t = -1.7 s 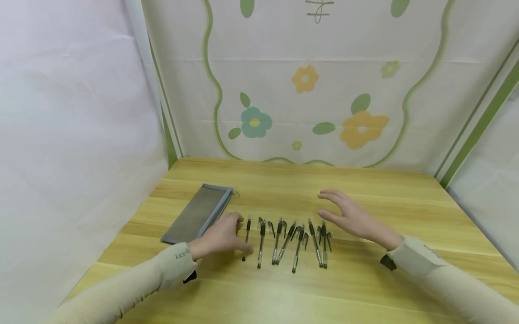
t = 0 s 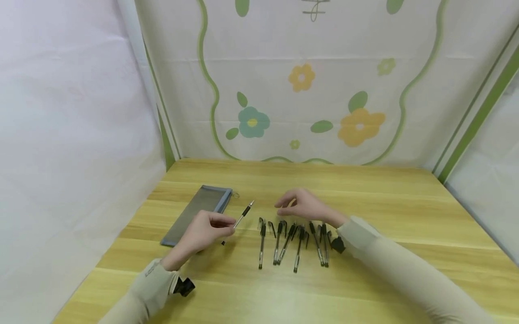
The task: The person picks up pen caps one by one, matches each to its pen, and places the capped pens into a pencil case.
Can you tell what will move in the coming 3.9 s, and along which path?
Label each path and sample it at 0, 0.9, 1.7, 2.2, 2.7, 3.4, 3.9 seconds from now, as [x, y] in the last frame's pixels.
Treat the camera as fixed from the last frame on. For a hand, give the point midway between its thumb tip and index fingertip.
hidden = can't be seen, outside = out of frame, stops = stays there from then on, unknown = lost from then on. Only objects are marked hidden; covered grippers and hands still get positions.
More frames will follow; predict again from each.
clear pen cap with black clip: [260, 223] [260, 223] [260, 223] [261, 225] [262, 224] [267, 208] [286, 204]
right hand: [277, 212] [261, 215] [256, 222] [258, 221] [261, 221] [270, 208] [289, 203]

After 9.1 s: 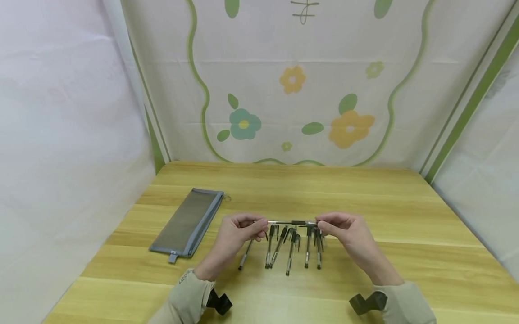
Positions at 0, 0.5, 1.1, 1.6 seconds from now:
clear pen cap with black clip: [311, 224] [309, 223] [312, 221] [300, 204]
right hand: [319, 225] [317, 225] [321, 220] [306, 201]

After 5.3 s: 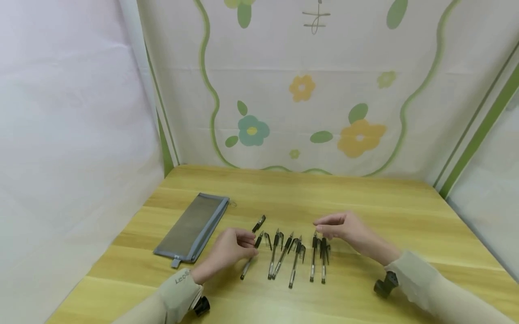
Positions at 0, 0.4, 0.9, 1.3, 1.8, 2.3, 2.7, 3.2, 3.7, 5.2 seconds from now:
clear pen with black grip: [252, 256] [253, 254] [252, 254] [252, 253] [246, 242] [242, 233] [242, 234] [244, 234] [244, 234] [261, 229]
clear pen cap with black clip: [268, 239] [268, 239] [268, 239] [268, 239] [268, 239] [268, 239] [268, 239] [268, 239] [267, 241] [299, 216]
left hand: [257, 247] [258, 250] [254, 256] [253, 255] [248, 242] [242, 234] [242, 235] [243, 235] [243, 235] [259, 230]
right hand: [318, 228] [321, 233] [323, 233] [323, 232] [298, 232] [273, 233] [270, 232] [268, 236] [269, 238] [307, 215]

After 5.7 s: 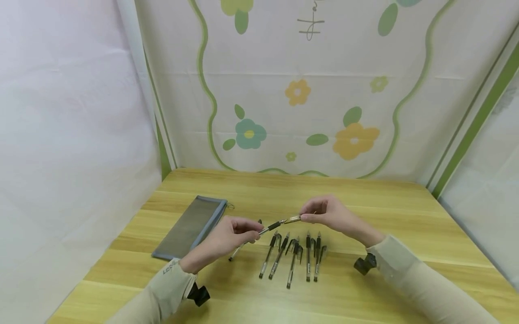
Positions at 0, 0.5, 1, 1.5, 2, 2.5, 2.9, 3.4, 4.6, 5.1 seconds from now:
clear pen with black grip: [262, 232] [269, 234] [271, 227] [274, 226] [270, 227] [266, 222] [269, 218] [269, 221] [261, 238] [262, 238]
clear pen cap with black clip: [293, 219] [293, 229] [298, 224] [301, 226] [295, 226] [298, 216] [293, 215] [291, 215] [273, 224] [275, 225]
left hand: [261, 234] [266, 235] [265, 231] [268, 228] [265, 230] [263, 225] [266, 221] [264, 226] [248, 260] [248, 255]
right hand: [302, 219] [302, 228] [305, 227] [309, 229] [302, 228] [306, 217] [302, 218] [299, 215] [276, 222] [279, 217]

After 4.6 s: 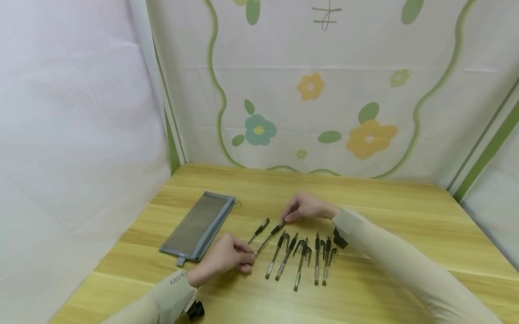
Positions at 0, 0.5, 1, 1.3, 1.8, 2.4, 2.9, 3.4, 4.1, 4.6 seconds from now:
clear pen with black grip: [276, 255] [276, 255] [276, 255] [276, 255] [276, 256] [276, 254] [273, 253] [267, 239] stops
left hand: [254, 260] [255, 256] [272, 248] [273, 250] [277, 257] [270, 266] [267, 259] [262, 247] stops
right hand: [285, 222] [287, 217] [319, 212] [337, 224] [339, 235] [338, 238] [334, 239] [320, 234] [292, 231] [290, 238]

